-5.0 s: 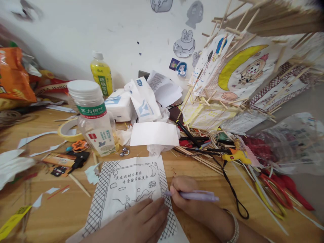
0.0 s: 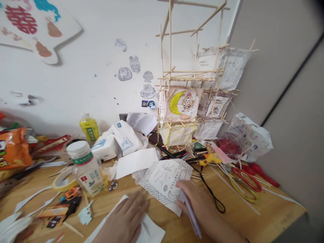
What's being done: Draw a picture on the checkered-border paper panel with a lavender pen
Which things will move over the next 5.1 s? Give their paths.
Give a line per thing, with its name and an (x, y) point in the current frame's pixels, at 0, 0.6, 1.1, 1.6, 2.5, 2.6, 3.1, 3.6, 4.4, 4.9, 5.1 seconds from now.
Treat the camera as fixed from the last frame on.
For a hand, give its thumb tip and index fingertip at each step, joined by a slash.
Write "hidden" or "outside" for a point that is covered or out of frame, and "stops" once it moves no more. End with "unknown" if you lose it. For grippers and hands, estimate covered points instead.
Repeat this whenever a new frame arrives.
lavender pen: (190, 213) (190, 187) (185, 183) (185, 188) (185, 186) (185, 186) (185, 186) (183, 185) (187, 175) (184, 185) (185, 187)
checkered-border paper panel: (166, 182) (169, 177) (169, 178) (169, 176) (169, 177) (169, 176) (169, 176) (169, 177) (167, 179) (164, 176) (165, 176)
left hand: (136, 219)/(150, 206) (165, 231)/(170, 202) (167, 232)/(168, 201) (168, 231)/(167, 200) (167, 231)/(167, 200) (167, 231)/(167, 200) (167, 231)/(168, 200) (167, 231)/(167, 200) (164, 231)/(167, 202) (166, 232)/(169, 203) (166, 232)/(169, 204)
right hand: (182, 201)/(177, 190) (175, 182)/(170, 182) (170, 184)/(177, 193) (170, 186)/(178, 194) (171, 186)/(177, 194) (171, 186)/(177, 194) (171, 186)/(178, 194) (171, 186)/(178, 193) (173, 177)/(179, 184) (169, 186)/(174, 193) (169, 188)/(177, 197)

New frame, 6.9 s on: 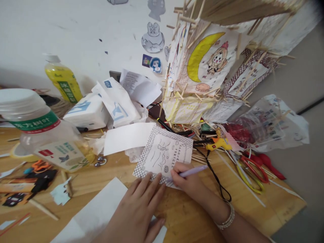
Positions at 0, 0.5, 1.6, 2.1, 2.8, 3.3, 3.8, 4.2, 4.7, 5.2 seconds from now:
checkered-border paper panel: (165, 157) (165, 156) (162, 155) (162, 155) (162, 155) (158, 154) (158, 154) (158, 154) (158, 155) (156, 154)

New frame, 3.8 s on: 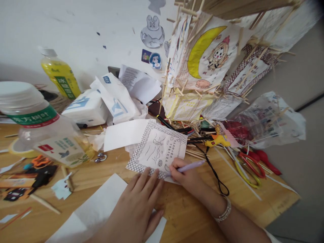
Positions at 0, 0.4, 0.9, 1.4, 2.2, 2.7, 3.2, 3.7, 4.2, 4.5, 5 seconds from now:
lavender pen: (185, 168) (185, 167) (185, 167) (186, 166) (185, 167) (185, 166) (189, 166) (187, 166) (186, 165) (186, 165) (198, 160)
right hand: (168, 167)/(177, 175) (169, 167)/(178, 174) (170, 169)/(178, 175) (169, 166)/(176, 174) (169, 166)/(176, 174) (170, 168)/(177, 174) (172, 167)/(178, 174) (171, 166)/(177, 174) (172, 166)/(179, 173) (173, 168)/(179, 173) (181, 155)/(181, 163)

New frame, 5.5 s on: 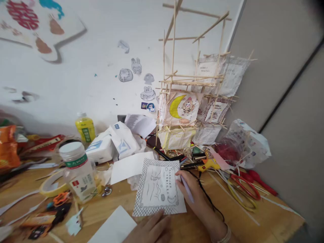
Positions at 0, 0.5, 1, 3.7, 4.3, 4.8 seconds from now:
lavender pen: (186, 188) (209, 164) (166, 180) (195, 208) (189, 214) (189, 213)
checkered-border paper panel: (159, 187) (174, 194) (162, 221) (160, 228) (157, 225) (159, 227)
left hand: (164, 236)/(170, 229) (139, 192)/(136, 173) unknown
right hand: (179, 181)/(176, 176) (188, 165)/(184, 166) (158, 178)/(151, 177) (183, 204)/(177, 195) (182, 209)/(174, 199) (183, 208)/(174, 200)

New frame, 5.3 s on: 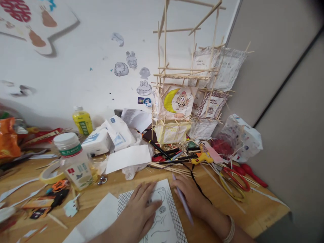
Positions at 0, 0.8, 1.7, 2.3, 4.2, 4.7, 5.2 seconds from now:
lavender pen: (183, 200) (194, 214) (185, 203) (179, 178) (181, 183) stops
checkered-border paper panel: (150, 213) (150, 219) (146, 211) (142, 211) (142, 214) stops
left hand: (147, 211)/(162, 203) (149, 211)/(162, 204) (150, 216)/(162, 198) (157, 220)/(164, 195) (155, 227)/(164, 197) stops
right hand: (176, 189)/(170, 190) (178, 205)/(179, 210) (173, 202)/(176, 206) (163, 179)/(165, 182) (165, 180)/(171, 191) unknown

